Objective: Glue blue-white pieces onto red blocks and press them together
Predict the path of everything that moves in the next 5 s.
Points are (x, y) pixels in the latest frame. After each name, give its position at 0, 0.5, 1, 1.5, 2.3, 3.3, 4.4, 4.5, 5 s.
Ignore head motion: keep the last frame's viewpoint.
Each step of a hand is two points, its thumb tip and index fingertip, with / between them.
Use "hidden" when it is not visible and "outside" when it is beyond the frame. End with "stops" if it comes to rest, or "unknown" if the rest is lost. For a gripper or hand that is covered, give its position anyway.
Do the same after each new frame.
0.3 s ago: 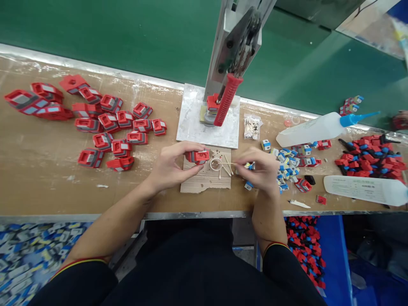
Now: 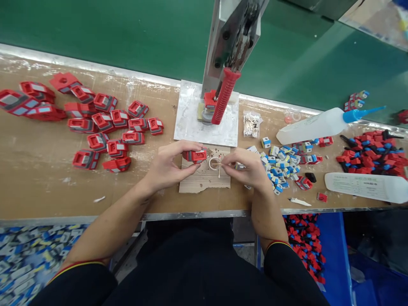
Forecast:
red block with grey stripe: (195, 156) (202, 160) (201, 160) (200, 160) (188, 146) (196, 148) (196, 159) (199, 158) (187, 98)
thin wooden glue swab: (224, 165) (214, 165) (217, 163) (218, 165) hidden hidden hidden hidden hidden
blue-white plastic piece: hidden hidden hidden hidden hidden (225, 157) (196, 178) (197, 182) (184, 117)
left hand: (201, 164)/(204, 153) (206, 169)/(211, 159) (206, 167)/(211, 159) (205, 167)/(210, 159) (194, 154)/(195, 143) (196, 162)/(200, 143) (200, 189)/(192, 146) (198, 188)/(191, 144) (194, 127)/(187, 96)
right hand: (222, 163)/(223, 168) (221, 165)/(226, 169) (226, 164)/(231, 167) (223, 164)/(228, 169) (261, 161)/(255, 157) (216, 160)/(220, 154) (201, 185)/(197, 158) (200, 185)/(201, 157) (220, 142)/(223, 126)

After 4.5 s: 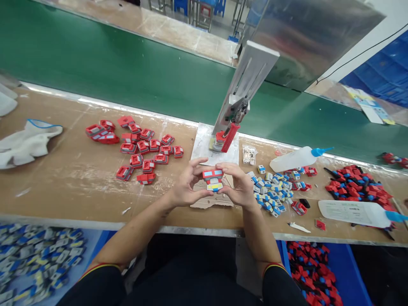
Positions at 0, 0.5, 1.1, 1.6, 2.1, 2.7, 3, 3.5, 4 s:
red block with grey stripe: (212, 174) (208, 136) (215, 140) (215, 137) (212, 133) (221, 137) stops
red-handled press lever: (229, 138) (229, 138) (272, 47) (261, 56) (261, 56) (284, 50) (242, 141) (231, 137) (231, 137)
red and blue-white toy assembly: (219, 139) (219, 139) (219, 139) (223, 139) (249, 125) (279, 123) stops
blue-white plastic piece: (214, 186) (206, 146) (212, 146) (212, 147) (210, 141) (220, 146) (221, 145) (218, 145) (218, 144)
left hand: (213, 195)/(210, 163) (211, 153)/(206, 134) (217, 153)/(217, 136) (214, 152)/(213, 134) (216, 142)/(213, 124) (222, 146)/(222, 132) (223, 145)/(223, 133) (223, 146)/(222, 131) (176, 152)/(179, 150)
right hand: (214, 192)/(218, 171) (228, 163)/(230, 153) (291, 87)/(306, 37) (219, 142)/(223, 133) (244, 123)/(247, 120) (371, 38)/(298, 19) (267, 134)/(248, 131) (232, 147)/(230, 145) (222, 194)/(221, 187)

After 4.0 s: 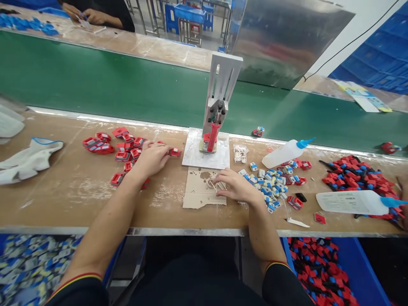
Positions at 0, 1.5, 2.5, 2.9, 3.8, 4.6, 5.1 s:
red block with grey stripe: (175, 152) (172, 150) (198, 168) (188, 163) (202, 182) (200, 181) (197, 174)
thin wooden glue swab: hidden hidden (222, 172) (227, 171) (208, 175) (209, 175) (215, 178)
left hand: (169, 156)/(172, 154) (176, 154)/(172, 143) (202, 176)/(193, 159) (185, 156)/(184, 156) (211, 186)/(207, 179) (210, 185)/(206, 178) (206, 178)/(202, 169)
right hand: (214, 192)/(211, 186) (213, 180)/(212, 182) (228, 168)/(235, 171) (232, 167)/(239, 170) (213, 173)/(221, 176) (213, 175)/(219, 178) (216, 177)/(220, 180)

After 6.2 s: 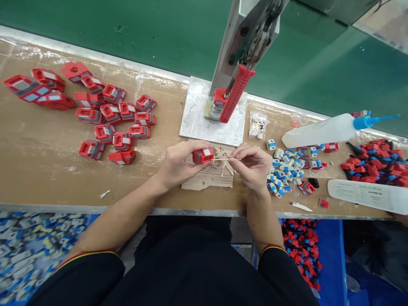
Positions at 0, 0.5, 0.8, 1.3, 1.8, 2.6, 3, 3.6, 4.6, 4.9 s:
red block with grey stripe: (219, 97) (219, 97) (219, 97) (219, 97) (219, 97) (219, 97) (219, 97) (219, 97) (232, 101) (287, 76)
red block with grey stripe: (203, 156) (191, 138) (192, 138) (200, 141) (197, 140) (197, 150) (197, 161) (202, 118) (204, 117) (188, 95)
blue-white plastic piece: (216, 110) (216, 110) (216, 110) (216, 110) (216, 110) (216, 110) (216, 110) hidden (238, 116) (288, 79)
blue-white plastic piece: hidden hidden (253, 149) (239, 143) (212, 153) (203, 152) (204, 175) (199, 129) (199, 126) (198, 113)
left hand: (212, 162)/(210, 148) (203, 147)/(194, 128) (202, 147)/(196, 125) (204, 151)/(205, 129) (198, 149)/(200, 130) (209, 162)/(211, 138) (208, 185)/(203, 152) (199, 134)/(212, 123) (202, 130)/(212, 119) (193, 102)/(194, 84)
right hand: (232, 158)/(238, 162) (261, 158)/(260, 149) (254, 151)/(247, 147) (236, 148)/(230, 137) (207, 156)/(218, 150) (204, 160)/(189, 154) (196, 184)/(192, 152) (210, 139)/(208, 123) (220, 106)/(225, 94) (264, 85)/(263, 82)

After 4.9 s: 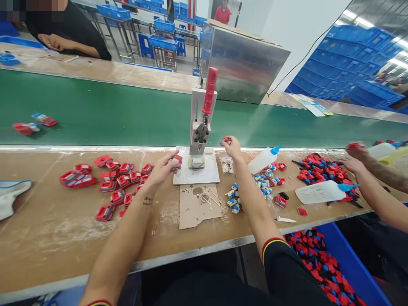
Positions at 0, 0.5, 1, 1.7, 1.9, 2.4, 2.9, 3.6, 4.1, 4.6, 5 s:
red block with grey stripe: (227, 139) (259, 148) stops
red block with grey stripe: (177, 159) (184, 156) (199, 159) (174, 157) (182, 157) (199, 156) (199, 156) stops
red block with grey stripe: (145, 178) (145, 178) (145, 178) (145, 178) (145, 178) (145, 178) (145, 178) (145, 178) (145, 178) (145, 178) (157, 178)
red-handled press lever: (210, 90) (210, 90) (213, 93) (213, 93) (213, 95) (214, 111) (211, 150) (207, 156) (200, 156) stops
blue-white plastic piece: (224, 143) (262, 146) stops
blue-white plastic piece: (185, 167) (181, 155) (199, 154) (179, 153) hidden hidden hidden hidden hidden hidden hidden
left hand: (181, 162)/(180, 152) (192, 160)/(187, 153) (201, 161)/(200, 154) (182, 157)/(179, 147) (192, 160)/(184, 151) (207, 162)/(199, 159) unknown
right hand: (221, 143)/(221, 141) (229, 120)/(231, 111) (206, 98)/(209, 73) (207, 101)/(208, 75) (207, 102)/(209, 76) (205, 121)/(204, 98) (207, 155)/(202, 146) (206, 157)/(203, 152) (193, 165)/(195, 163) (222, 179)/(221, 178) (208, 206)/(206, 206)

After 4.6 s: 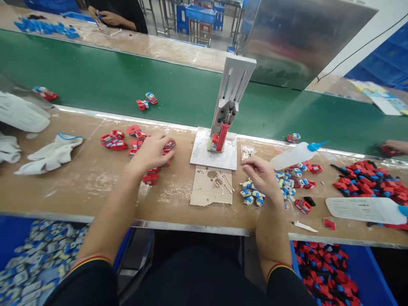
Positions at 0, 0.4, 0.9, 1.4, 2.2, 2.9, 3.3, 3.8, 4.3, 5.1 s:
red block with grey stripe: (167, 155) (176, 153) (197, 159) (210, 176) (210, 178) (208, 171) (210, 173) (209, 174) (203, 166) (214, 155)
left hand: (177, 150)/(178, 143) (176, 156)/(180, 153) (197, 162)/(196, 153) (218, 187)/(215, 173) (217, 188)/(215, 174) (213, 179)/(212, 170) (216, 181)/(215, 174) (214, 181)/(214, 173) (206, 173)/(204, 164) (218, 165)/(216, 152)
right hand: (241, 166)/(240, 165) (220, 189)/(218, 189) (221, 178)/(220, 181) (229, 172)/(233, 174) (224, 173)/(227, 174) (227, 174)/(229, 177) (219, 175)/(223, 178) (226, 174)/(229, 176) (241, 177)/(240, 170) (239, 168)/(242, 152)

